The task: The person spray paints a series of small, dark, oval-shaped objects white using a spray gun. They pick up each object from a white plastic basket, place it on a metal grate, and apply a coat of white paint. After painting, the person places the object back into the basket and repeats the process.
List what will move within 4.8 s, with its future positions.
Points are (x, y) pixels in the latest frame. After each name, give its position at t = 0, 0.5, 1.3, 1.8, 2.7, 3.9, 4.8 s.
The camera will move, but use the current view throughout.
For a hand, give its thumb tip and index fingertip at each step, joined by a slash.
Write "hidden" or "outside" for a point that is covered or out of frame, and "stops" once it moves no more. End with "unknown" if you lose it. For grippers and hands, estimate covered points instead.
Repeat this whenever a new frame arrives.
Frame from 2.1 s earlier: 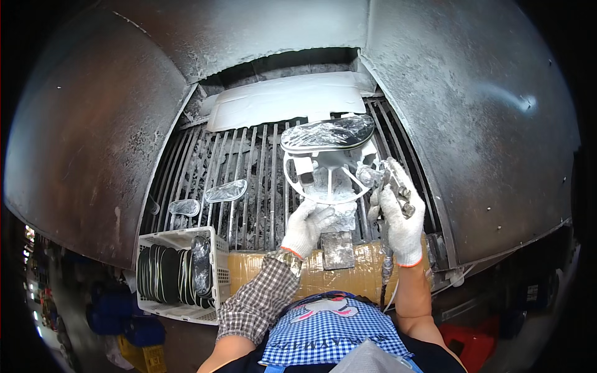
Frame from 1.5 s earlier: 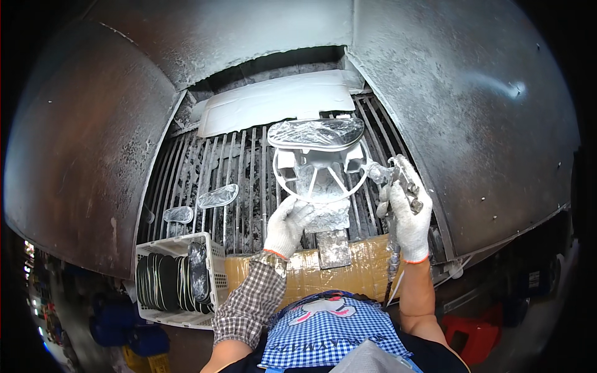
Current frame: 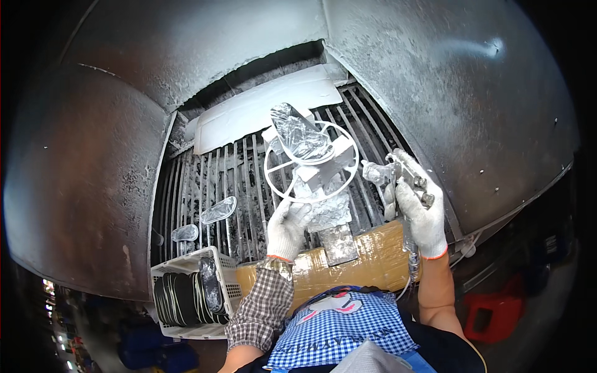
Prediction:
metal spray gun: (399, 176) (387, 177) (380, 164) (388, 155) (352, 176) (401, 175) (398, 188)
left hand: (285, 205)/(295, 197) (260, 197)/(269, 190) (247, 188)/(254, 184) (279, 205)/(292, 197) (267, 201)/(278, 194) (303, 203)/(313, 194) (257, 203)/(267, 199)
right hand: (400, 181)/(398, 154) (381, 184)/(380, 156) (373, 169)/(377, 144) (379, 160)/(383, 136) (343, 187)/(342, 156) (396, 182)/(398, 154) (391, 198)/(392, 167)

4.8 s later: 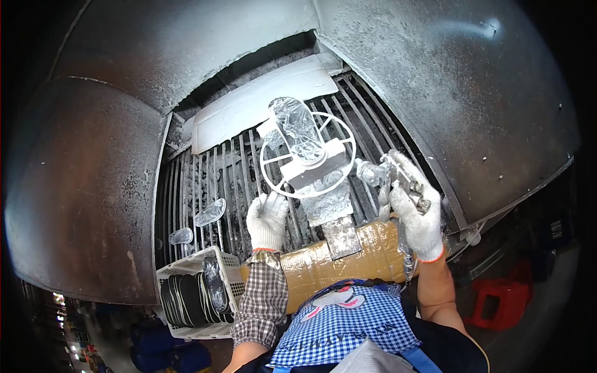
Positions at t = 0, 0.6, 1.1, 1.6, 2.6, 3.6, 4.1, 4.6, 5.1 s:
metal spray gun: (396, 180) (367, 169) (383, 151) (360, 173) (397, 211) (378, 223) (375, 225) stops
black film-covered shoe sole: (298, 131) (294, 132) (289, 131) (289, 128) (282, 131) (262, 230) (247, 210) stops
left hand: (255, 200)/(266, 195) (282, 209)/(294, 206) (287, 207)/(300, 201) (285, 204)/(296, 196) (314, 134)/(308, 127) (268, 230)/(271, 225) (257, 210)/(267, 209) (238, 270)/(226, 264) (232, 301)/(211, 301)
right hand: (390, 191)/(390, 158) (362, 178)/(359, 149) (377, 157)/(380, 129) (356, 182)/(355, 147) (389, 216)/(391, 192) (372, 227)/(376, 207) (371, 229)/(372, 210) stops

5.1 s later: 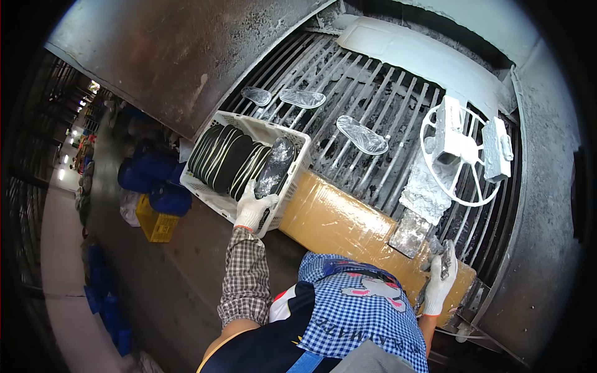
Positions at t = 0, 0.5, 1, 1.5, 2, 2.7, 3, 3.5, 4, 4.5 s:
metal spray gun: (442, 257) (442, 259) (443, 259) (445, 264) (429, 250) (417, 253) (431, 248) (454, 260) (454, 272) (453, 272)
black film-covered shoe sole: (274, 168) (270, 166) (265, 167) (260, 154) (404, 215) (444, 224) (442, 224) (449, 222) (508, 142) (501, 133)
left hand: (275, 199)/(251, 180) (264, 191)/(243, 179) (255, 185)/(238, 177) (235, 171)/(233, 163) (371, 215)/(384, 200) (407, 223)/(426, 216) (402, 223)/(421, 215) (411, 200)/(416, 183) (459, 102)/(461, 89) (459, 99)/(454, 86)
right hand: (439, 256)/(452, 242) (438, 260)/(450, 246) (439, 260)/(451, 244) (441, 262)/(455, 247) (420, 260)/(439, 237) (407, 257)/(428, 227) (422, 249)/(439, 225) (448, 261)/(465, 249) (448, 270)/(460, 260) (448, 272)/(461, 261)

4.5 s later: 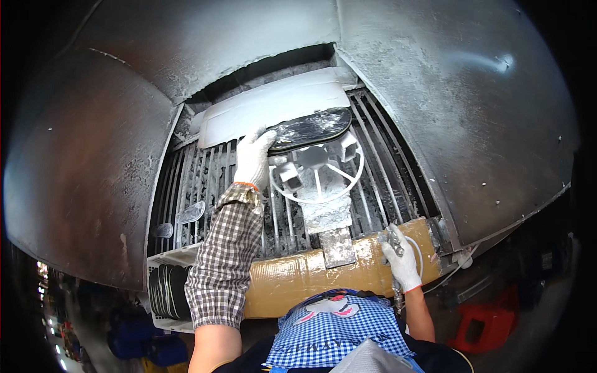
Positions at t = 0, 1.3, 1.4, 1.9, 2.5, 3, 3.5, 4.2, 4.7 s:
metal spray gun: (392, 241) (363, 207) (355, 204) (329, 192) (358, 180) (375, 176) (391, 172) (398, 185) (406, 181)
left hand: (271, 134)/(268, 126) (253, 144)/(250, 144) (250, 160)/(245, 158) (303, 207)/(308, 199) (305, 205)/(311, 194) (295, 205)/(302, 198) (278, 200)/(284, 194) (279, 198)/(283, 193) (292, 201)/(299, 196)
right hand: (385, 245)/(392, 227) (356, 217)/(358, 186) (345, 219)/(346, 185) (323, 206)/(323, 167) (350, 190)/(353, 161) (368, 180)/(374, 153) (382, 177)/(387, 152) (396, 190)/(399, 162) (400, 189)/(403, 161)

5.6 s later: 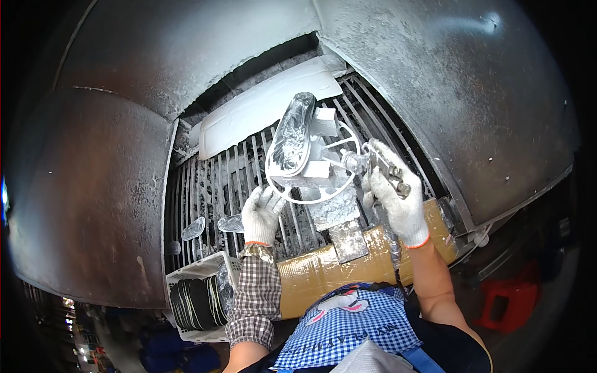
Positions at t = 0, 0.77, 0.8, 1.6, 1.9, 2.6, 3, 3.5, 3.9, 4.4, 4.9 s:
metal spray gun: (377, 166) (377, 156) (377, 157) (374, 156) (354, 176) (397, 152) (408, 167) (408, 182) (408, 181) (374, 194) (372, 165)
left hand: (254, 193)/(262, 187) (243, 177)/(250, 173) (242, 176)/(249, 172) (261, 187)/(264, 186) (291, 205)/(297, 197) (280, 203)/(289, 196) (263, 201)/(271, 196) (296, 204)/(306, 195) (275, 204)/(286, 196) (261, 200)/(268, 196) (285, 210)/(294, 202)
right hand: (371, 178)/(370, 148) (368, 167)/(372, 136) (369, 166)/(374, 135) (365, 165)/(369, 134) (350, 187)/(347, 156) (390, 159)/(392, 131) (403, 177)/(404, 146) (406, 193)/(405, 160) (404, 195)/(402, 161) (367, 206)/(365, 170) (365, 174)/(366, 144)

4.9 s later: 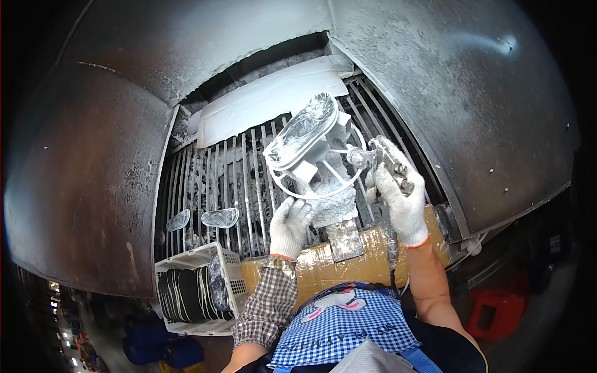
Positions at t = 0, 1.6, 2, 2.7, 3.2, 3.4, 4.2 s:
metal spray gun: (382, 164) (401, 217) (394, 224) (386, 227) (379, 225) (380, 226) (376, 230)
black film-covered shoe sole: (301, 131) (297, 129) (242, 147) (270, 214) (243, 191) stops
left hand: (285, 204)/(294, 197) (328, 143)/(313, 130) (245, 151)/(249, 138) (269, 216)/(271, 210) (267, 196)/(270, 201) (280, 216)/(284, 214) (231, 298)/(208, 296)
right hand: (376, 173)/(377, 144) (395, 222)/(399, 200) (391, 230)/(394, 209) (380, 231)/(382, 212) (375, 230)/(377, 212) (376, 230)/(377, 212) (372, 236)/(373, 218)

